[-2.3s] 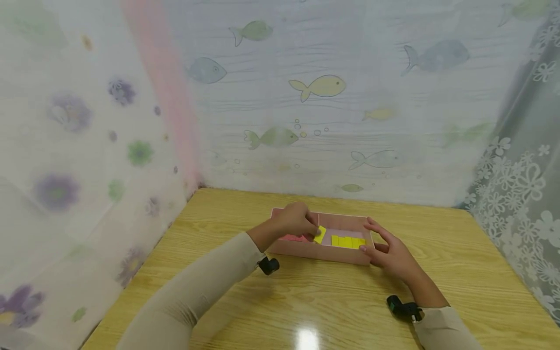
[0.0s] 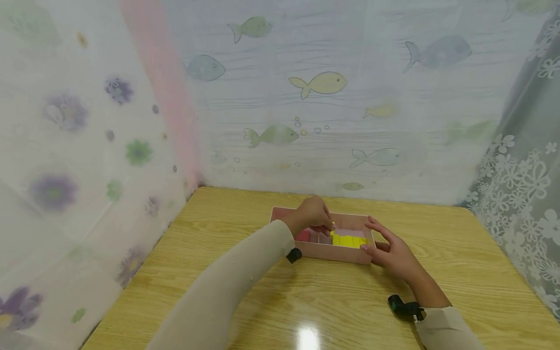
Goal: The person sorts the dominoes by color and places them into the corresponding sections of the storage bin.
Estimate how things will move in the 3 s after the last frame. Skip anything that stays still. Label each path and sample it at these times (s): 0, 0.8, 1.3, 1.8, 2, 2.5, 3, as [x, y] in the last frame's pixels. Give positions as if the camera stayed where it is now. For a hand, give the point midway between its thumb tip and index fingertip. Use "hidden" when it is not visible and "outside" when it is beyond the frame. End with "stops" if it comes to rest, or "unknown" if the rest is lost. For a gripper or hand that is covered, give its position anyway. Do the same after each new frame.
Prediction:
yellow domino: [333, 229] [329, 240] stops
left hand: [331, 228] [329, 227] [340, 205] [346, 207] [349, 208] [350, 211] unknown

